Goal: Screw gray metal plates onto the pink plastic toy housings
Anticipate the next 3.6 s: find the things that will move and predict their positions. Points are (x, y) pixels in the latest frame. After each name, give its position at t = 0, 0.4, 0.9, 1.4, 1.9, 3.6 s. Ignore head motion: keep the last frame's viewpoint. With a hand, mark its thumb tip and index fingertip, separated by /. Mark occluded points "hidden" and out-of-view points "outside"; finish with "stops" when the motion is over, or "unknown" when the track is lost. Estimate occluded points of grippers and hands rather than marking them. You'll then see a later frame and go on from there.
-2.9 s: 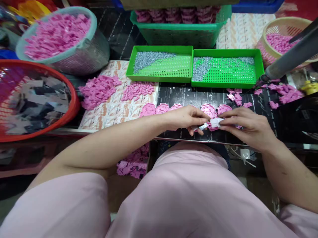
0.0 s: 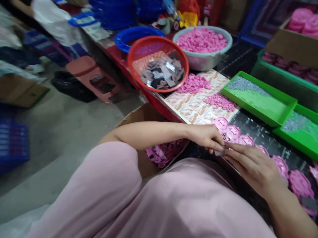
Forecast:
gray metal plate: (220, 151) (246, 149) (239, 148) (238, 143) (236, 139) hidden
gray metal plate: hidden hidden (177, 67) (225, 154) hidden (264, 164)
left hand: (221, 151)/(221, 158) (177, 71)/(169, 67) (176, 70)/(176, 71) (218, 149)/(220, 153) (162, 84)/(167, 79) (259, 153)/(255, 151)
right hand: (228, 158)/(224, 151) (249, 155)/(252, 149) (248, 155)/(247, 149) (228, 162)/(227, 155) (240, 147)/(242, 143) unknown

